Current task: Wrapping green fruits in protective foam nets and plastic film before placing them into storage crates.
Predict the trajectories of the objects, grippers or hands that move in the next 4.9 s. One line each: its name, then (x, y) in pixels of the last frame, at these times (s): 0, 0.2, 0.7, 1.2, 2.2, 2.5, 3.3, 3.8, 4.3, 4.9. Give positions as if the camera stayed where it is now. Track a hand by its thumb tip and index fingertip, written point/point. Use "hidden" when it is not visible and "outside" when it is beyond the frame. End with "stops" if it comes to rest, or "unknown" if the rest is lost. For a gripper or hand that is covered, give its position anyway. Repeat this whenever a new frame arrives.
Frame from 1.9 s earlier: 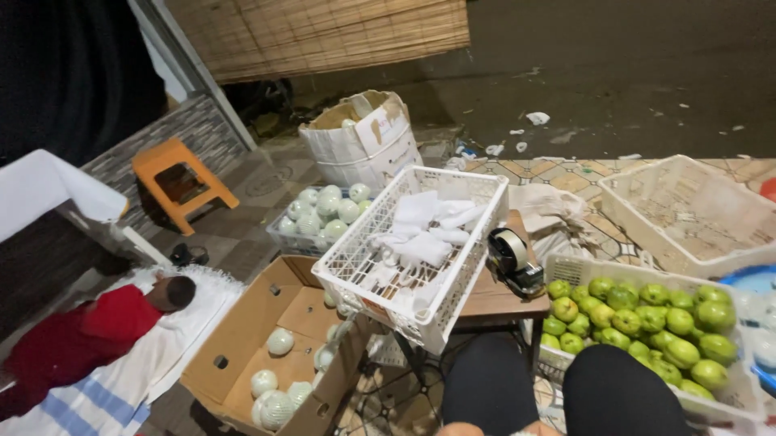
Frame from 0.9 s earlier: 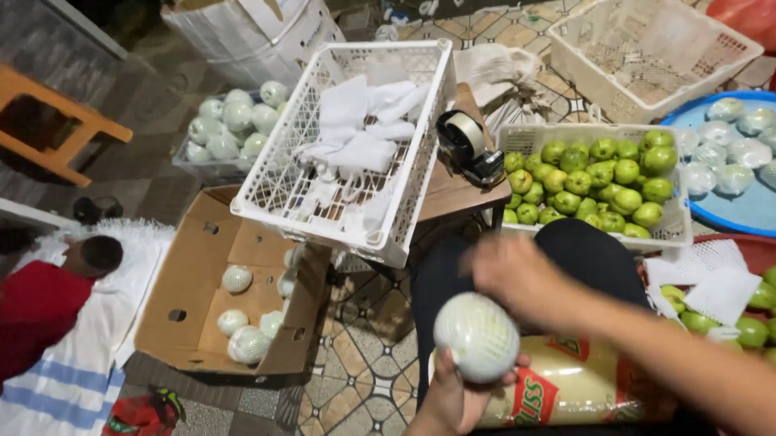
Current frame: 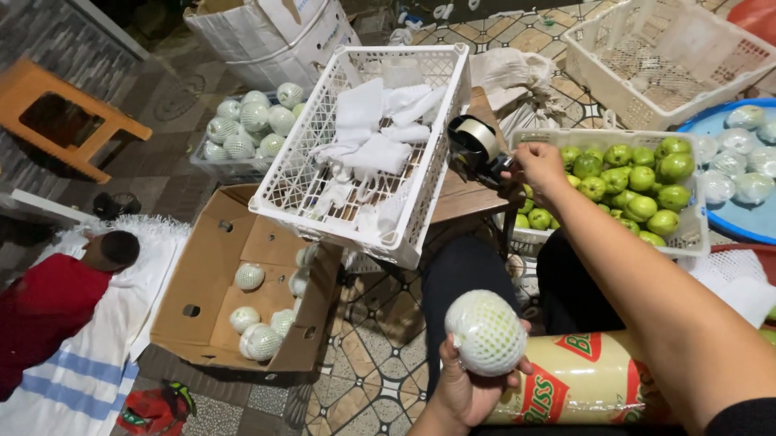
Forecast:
foam-netted wrapped guava: (486, 332) (484, 330) (471, 331) (476, 297) (489, 293) (492, 292) (468, 309) (263, 329) (253, 279) (253, 279)
yellow Bliss plastic film roll: (580, 379) (580, 379) (580, 379) (580, 379) (580, 379) (580, 379) (580, 379) (535, 370) (519, 374) (550, 377)
left hand: (453, 333)/(504, 310) (450, 334)/(501, 307) (433, 338)/(489, 305) (467, 311)/(481, 286) (507, 321)/(479, 266) (505, 326)/(478, 267) (461, 338)/(436, 284) (247, 321)/(261, 315) (370, 186)/(352, 178) (465, 329)/(476, 309)
right hand: (517, 147)/(511, 154) (517, 157)/(515, 167) (508, 170)/(509, 171) (521, 205)/(507, 169) (522, 296)/(485, 264) (522, 297)/(490, 268) (524, 309)/(500, 260) (537, 342)/(536, 322) (532, 341)/(534, 339) (620, 360)/(605, 321)

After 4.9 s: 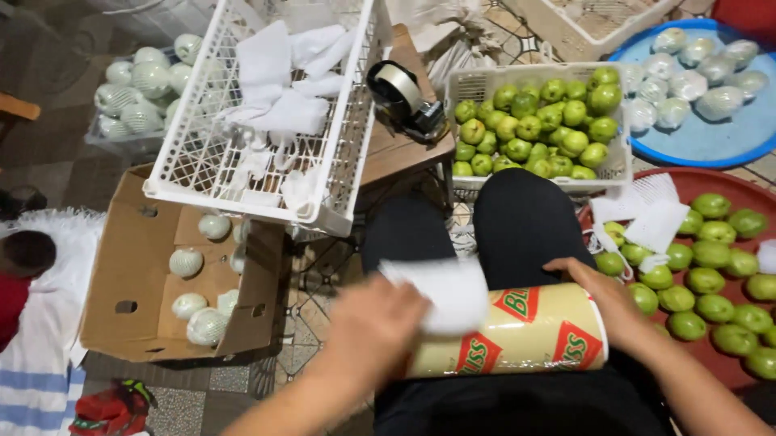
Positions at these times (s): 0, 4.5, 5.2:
white foam net sleeve: (439, 294) hidden (464, 233)
right hand: (565, 308)/(551, 271) (513, 123)/(531, 121) (544, 235)/(543, 219)

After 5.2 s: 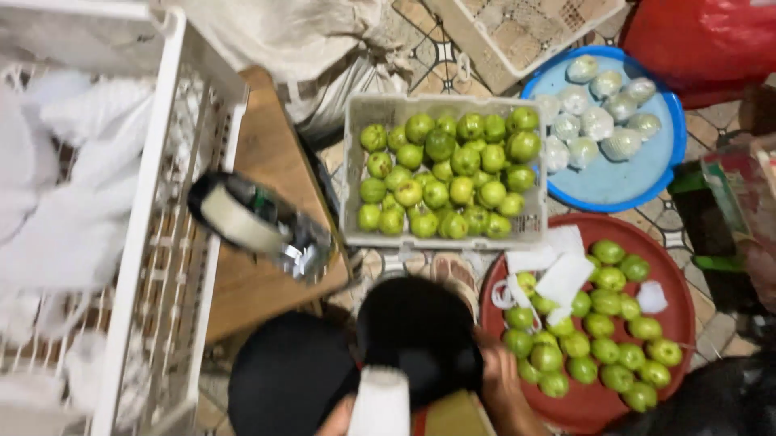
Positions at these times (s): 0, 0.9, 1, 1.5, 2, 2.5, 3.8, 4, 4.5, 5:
white foam net sleeve: (381, 403) outside outside outside outside outside outside outside outside outside
left hand: outside/(377, 403) outside outside outside outside outside outside outside outside outside
right hand: (478, 359)/(477, 334) outside outside outside outside outside outside outside outside outside

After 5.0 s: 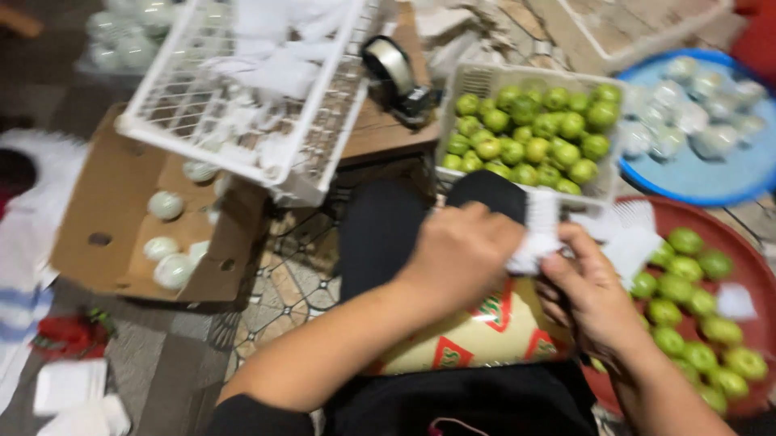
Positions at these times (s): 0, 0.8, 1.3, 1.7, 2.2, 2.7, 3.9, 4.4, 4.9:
blue-handled knife: hidden hidden hidden (536, 138) (553, 201) (608, 188) (498, 262) (505, 283) (510, 267)
white foam net sleeve: (533, 236) hidden hidden (217, 130) stops
white foam net sleeve: (285, 75) (283, 80) (224, 3) (449, 153) (500, 237) (506, 203) (451, 237) (472, 224) (472, 222)
left hand: (509, 256)/(514, 245) (301, 118)/(270, 95) (249, 53)/(245, 46) (440, 176)/(435, 151) (512, 266)/(503, 234) (488, 227)/(446, 153) (449, 244)/(450, 228) (449, 225)/(444, 225) (450, 228)/(448, 216)
right hand: (552, 261)/(546, 232) (662, 227)/(647, 246) (636, 198)/(636, 204) (502, 153)/(510, 128) (514, 208)/(532, 200) (542, 195)/(566, 165) (498, 261)/(474, 200) (488, 241)/(487, 217) (498, 236)/(490, 204)

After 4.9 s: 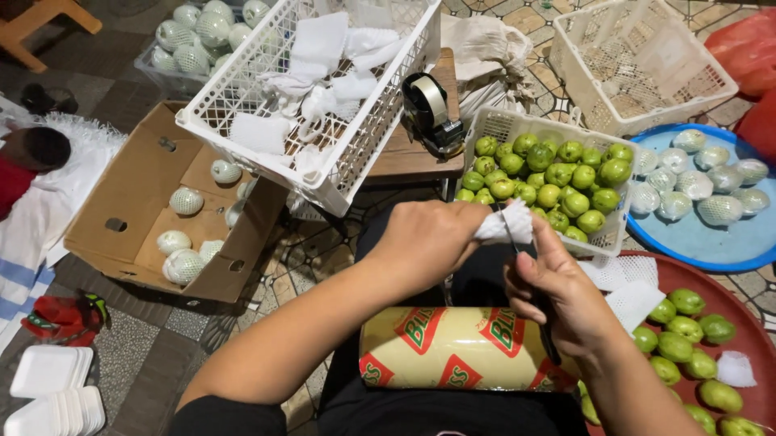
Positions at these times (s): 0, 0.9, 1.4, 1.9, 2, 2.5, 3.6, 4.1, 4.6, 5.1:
blue-handled knife: (529, 276) (533, 289) (533, 288) (477, 248) (441, 196) hidden (450, 107) (417, 172) (415, 206) (414, 203)
white foam net sleeve: (504, 224) (508, 232) (497, 222) (424, 189) (390, 168) (353, 150) (284, 122) stops
white foam net sleeve: hidden hidden hidden (310, 31) (310, 31) (310, 31) (358, 58) (361, 157) (382, 193) (391, 183)
left hand: (475, 236)/(474, 225) (484, 238)/(492, 221) (472, 250)/(482, 226) (413, 217)/(423, 187) (393, 197)/(401, 160) (364, 177)/(370, 148) (335, 60)/(341, 51) (353, 154)/(351, 130) (374, 211)/(379, 187) (371, 193)/(375, 182)
right hand: (520, 246)/(514, 217) (530, 237)/(521, 217) (521, 234)/(519, 223) (456, 202)/(449, 187) (436, 195)/(425, 165) (400, 145)/(397, 134) (407, 133)/(426, 71) (415, 165)/(411, 126) (400, 204)/(391, 166) (405, 197)/(400, 158)

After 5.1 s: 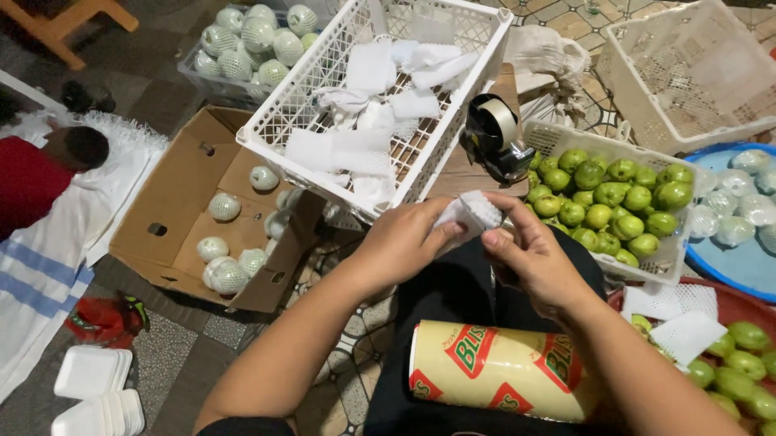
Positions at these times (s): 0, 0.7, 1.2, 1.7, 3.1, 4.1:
blue-handled knife: (496, 242) (493, 237) (502, 250) (504, 258) hidden (554, 209)
white foam net sleeve: (468, 218) (484, 216) (483, 217) (481, 219) (363, 179) (357, 171)
white foam net sleeve: (370, 68) (370, 68) (370, 68) (370, 68) (370, 68) (509, 206)
left hand: (455, 232)/(453, 217) (467, 233)/(465, 213) (459, 231)/(463, 219) (458, 229)/(465, 215) (381, 135)/(344, 122) (479, 223)/(484, 202)
right hand: (486, 236)/(480, 194) (495, 217)/(495, 211) (493, 212)/(492, 208) (493, 215)/(490, 206) (495, 233)/(500, 196) (528, 215)/(526, 214)

